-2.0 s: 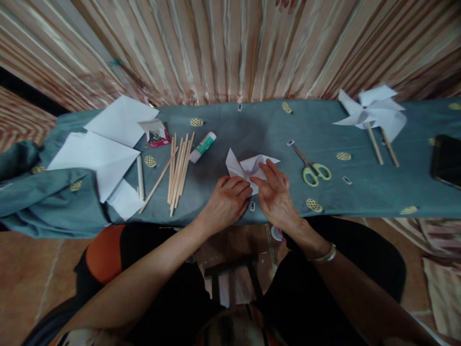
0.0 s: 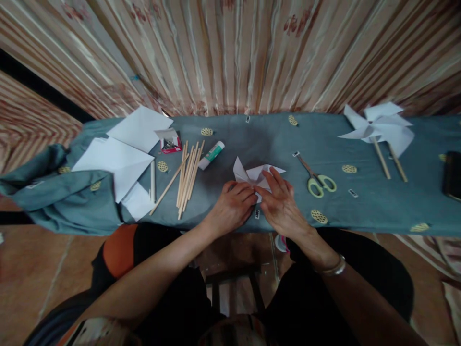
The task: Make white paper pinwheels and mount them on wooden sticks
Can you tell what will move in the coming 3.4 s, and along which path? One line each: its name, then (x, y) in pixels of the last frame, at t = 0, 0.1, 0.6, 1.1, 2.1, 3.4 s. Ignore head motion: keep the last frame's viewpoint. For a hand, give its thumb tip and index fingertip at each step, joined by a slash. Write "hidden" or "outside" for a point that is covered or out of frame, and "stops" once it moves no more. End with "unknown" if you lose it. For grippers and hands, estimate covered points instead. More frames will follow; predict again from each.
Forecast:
white paper pinwheel: (254, 183) (254, 182) (251, 183) (250, 185) (246, 179) (230, 169)
left hand: (254, 206)/(257, 200) (253, 205)/(257, 199) (244, 198)/(245, 184) (236, 182)/(234, 176) (240, 178)/(244, 174) (236, 173)/(232, 169)
right hand: (264, 200)/(251, 188) (262, 202)/(251, 188) (260, 197)/(250, 188) (263, 194)/(250, 189) (240, 209)/(246, 182) (229, 202)/(231, 170)

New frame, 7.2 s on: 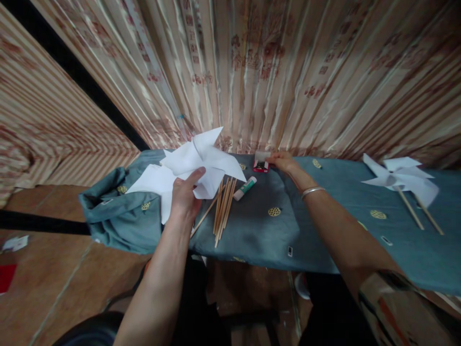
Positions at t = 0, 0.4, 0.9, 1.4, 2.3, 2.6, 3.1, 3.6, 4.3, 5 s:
white paper pinwheel: (205, 167) (217, 168) (218, 169) (216, 170) (215, 170) (239, 180) (251, 183) (256, 191) (269, 198) (285, 214)
metal thumbtack: hidden hidden hidden hidden hidden hidden hidden hidden (306, 209) (288, 219)
left hand: (209, 169)/(202, 164) (221, 169)/(215, 167) (223, 170)/(217, 168) (220, 171)/(215, 167) (220, 171)/(213, 166) (243, 182)/(236, 178) (252, 185)/(245, 180) (258, 193)/(251, 189) (271, 201)/(265, 194) (293, 217)/(286, 205)

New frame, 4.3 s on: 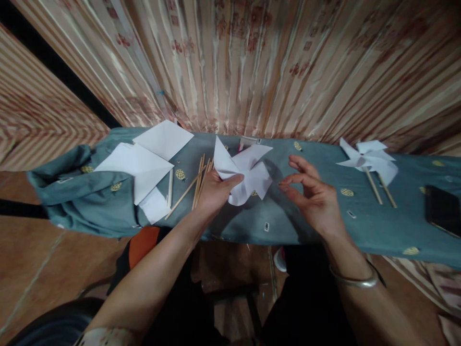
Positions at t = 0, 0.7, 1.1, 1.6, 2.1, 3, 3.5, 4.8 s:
white paper pinwheel: (245, 174) (259, 188) (259, 190) (259, 190) (257, 189) (254, 189) (257, 191) (253, 192)
metal thumbtack: (279, 184) (262, 193) (262, 193) (263, 193) (262, 194) (259, 193) (258, 191) hidden
left hand: (246, 176)/(242, 170) (266, 189)/(260, 180) (265, 191)/(259, 182) (265, 191)/(259, 181) (265, 193)/(259, 185) (266, 195)/(257, 184) (264, 193)/(254, 185) (257, 194)/(248, 187)
right hand: (281, 186)/(280, 187) (264, 196)/(263, 196) (266, 195)/(264, 195) (266, 196)/(263, 196) (265, 197)/(263, 197) (261, 195)/(260, 196) (273, 190)/(261, 187) (255, 196)/(251, 191)

